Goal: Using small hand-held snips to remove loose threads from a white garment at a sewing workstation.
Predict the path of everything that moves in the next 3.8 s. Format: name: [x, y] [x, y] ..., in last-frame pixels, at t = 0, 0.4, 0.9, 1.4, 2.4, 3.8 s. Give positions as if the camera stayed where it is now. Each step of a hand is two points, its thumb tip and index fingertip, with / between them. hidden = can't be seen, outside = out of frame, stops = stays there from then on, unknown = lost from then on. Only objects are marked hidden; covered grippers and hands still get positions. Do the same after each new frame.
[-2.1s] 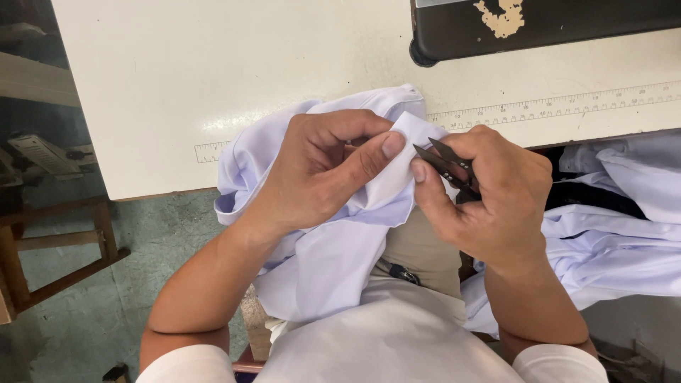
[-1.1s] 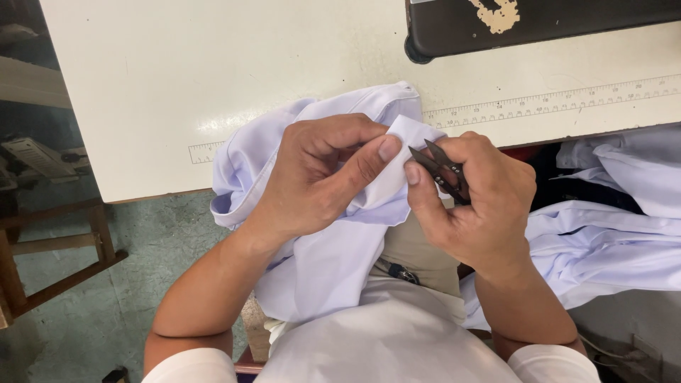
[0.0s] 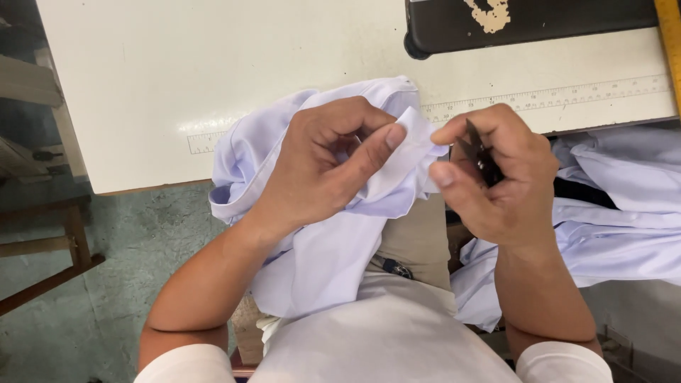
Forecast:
white garment: [321, 202] [320, 203] [322, 204] [325, 205] [332, 193] [333, 184]
small black thread snips: [477, 155] [447, 159] [445, 162] [486, 153] [438, 193] [453, 194]
left hand: [397, 132]/[395, 153] [401, 136]/[404, 156] [401, 142]/[405, 163] [398, 140]/[407, 155] [390, 166]/[390, 177] [424, 179]/[422, 178]
right hand: [432, 163]/[441, 143] [419, 169]/[434, 153] [416, 169]/[429, 167] [438, 160]/[457, 136] [412, 173]/[414, 167] [440, 185]/[456, 167]

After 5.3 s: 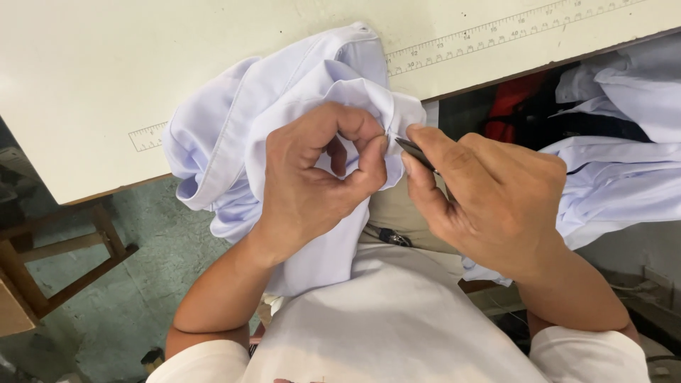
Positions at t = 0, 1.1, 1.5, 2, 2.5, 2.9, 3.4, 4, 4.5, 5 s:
white garment: [293, 154] [293, 156] [287, 160] [288, 160] [290, 201] [295, 207] [291, 201] [297, 205] [396, 270] [334, 145]
small black thread snips: [419, 156] [397, 149] [443, 156] [430, 139] [477, 125] [471, 133] [460, 152] [475, 148] [665, 168] outside
left hand: [378, 142]/[371, 149] [361, 142]/[365, 157] [366, 153]/[361, 160] [365, 145]/[354, 157] [399, 154]/[395, 135] [382, 167]/[369, 166] [392, 148]/[400, 160] [387, 130]/[390, 149] unknown
right hand: [411, 150]/[415, 132] [405, 148]/[410, 139] [395, 169]/[409, 144] [398, 143]/[411, 142] [424, 141]/[436, 107] [433, 125]/[424, 129] [405, 142]/[425, 130] [409, 138]/[431, 119] [591, 224]/[558, 125] outside

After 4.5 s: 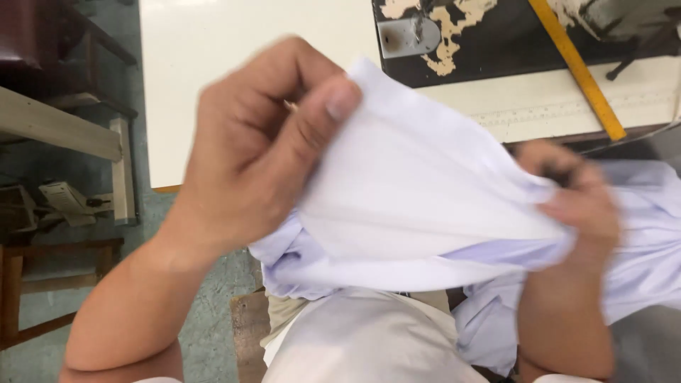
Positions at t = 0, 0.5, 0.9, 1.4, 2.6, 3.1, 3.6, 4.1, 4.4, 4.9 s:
white garment: [410, 202] [366, 168] [335, 165] [317, 152] [342, 186] [334, 183] [348, 176] [345, 192] [352, 194] [343, 179]
small black thread snips: [558, 172] [480, 86] [481, 56] hidden [471, 56] stops
left hand: [349, 84]/[338, 115] [366, 76]/[346, 88] [331, 74]/[336, 83] [314, 67]/[322, 80] [358, 135]/[355, 119] [343, 134]/[340, 144] [382, 111]/[374, 89] [380, 146]/[373, 137] [386, 149]/[400, 110] [377, 116]/[375, 133]
right hand: [528, 210]/[505, 160] [457, 106]/[455, 101] [464, 50]/[484, 41] [416, 85]/[428, 59] [364, 141]/[363, 142] [365, 148]/[373, 132] [393, 125]/[401, 99] [400, 134]/[395, 126] [410, 137]/[407, 122] [400, 124]/[402, 109]

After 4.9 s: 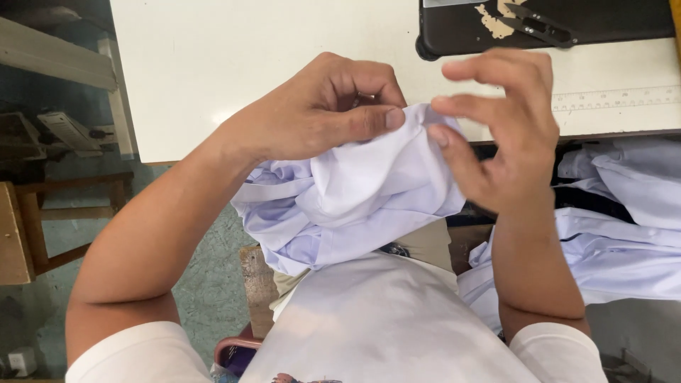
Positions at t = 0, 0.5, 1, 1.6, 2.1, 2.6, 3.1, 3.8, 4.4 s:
white garment: [351, 191] [342, 193] [340, 188] [369, 191] [361, 209] [355, 205] [339, 214] [356, 220] [339, 205]
left hand: [401, 116]/[395, 134] [393, 112]/[391, 135] [369, 113]/[352, 133] [326, 151]/[344, 168] [332, 173]/[338, 191] [332, 180]/[332, 202] [341, 170]/[333, 195] [339, 171]/[330, 201] [302, 147]/[313, 134]
right hand: [429, 123]/[433, 102] [409, 122]/[410, 126] [467, 106]/[466, 97] [532, 145]/[516, 132] [413, 187]/[416, 177] [426, 145]/[428, 153] [384, 156]/[391, 163] [400, 180]/[398, 177] [390, 213]/[405, 185]

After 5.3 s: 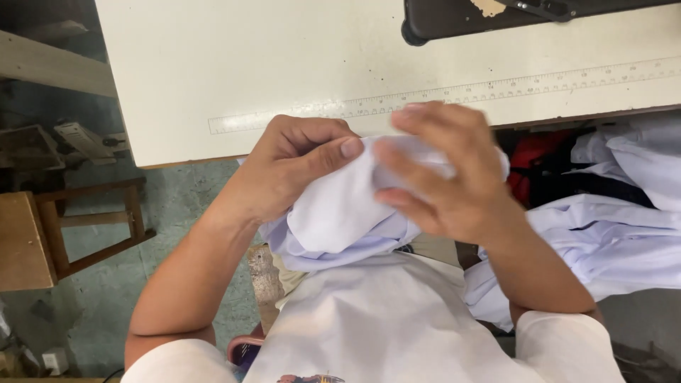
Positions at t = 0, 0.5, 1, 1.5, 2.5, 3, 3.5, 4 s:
white garment: [346, 202] [339, 199] [342, 211] [364, 211] [359, 206] [348, 204] [360, 205] [371, 210]
left hand: [359, 147]/[363, 169] [353, 130]/[359, 157] [359, 152]/[371, 166] [335, 191]/[340, 195] [334, 197]/[335, 211] [337, 191]/[328, 210] [312, 167]/[311, 185] [351, 192]/[356, 197]
right hand: [393, 187]/[395, 149] [392, 148]/[394, 148] [390, 186]/[396, 142] [442, 140]/[427, 147] [378, 211]/[377, 195] [360, 191]/[366, 190] [420, 186]/[439, 173] [472, 150]/[472, 134]

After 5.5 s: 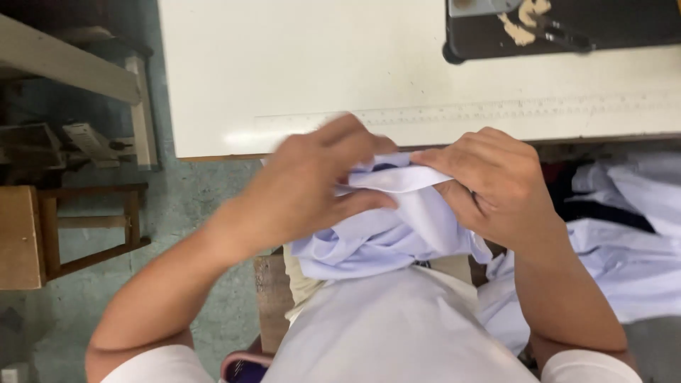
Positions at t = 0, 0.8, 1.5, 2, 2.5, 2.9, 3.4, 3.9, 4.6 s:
white garment: [383, 218] [375, 183] [366, 189] [362, 188] [366, 191] [364, 194] [387, 213] [395, 184] [392, 183]
left hand: [389, 207]/[386, 152] [358, 130]/[381, 143] [383, 166]/[375, 183] [374, 170]/[360, 196] [387, 172]/[366, 203] [384, 171]/[367, 202] [340, 214]/[356, 214] [416, 117]/[409, 151] [404, 116]/[398, 148]
right hand: [439, 165]/[421, 161] [489, 177]/[505, 149] [407, 175]/[420, 172] [400, 184]/[410, 178] [409, 180]/[412, 176] [447, 177]/[442, 185] [508, 206]/[493, 197] [443, 159]/[462, 106] [462, 149]/[463, 148]

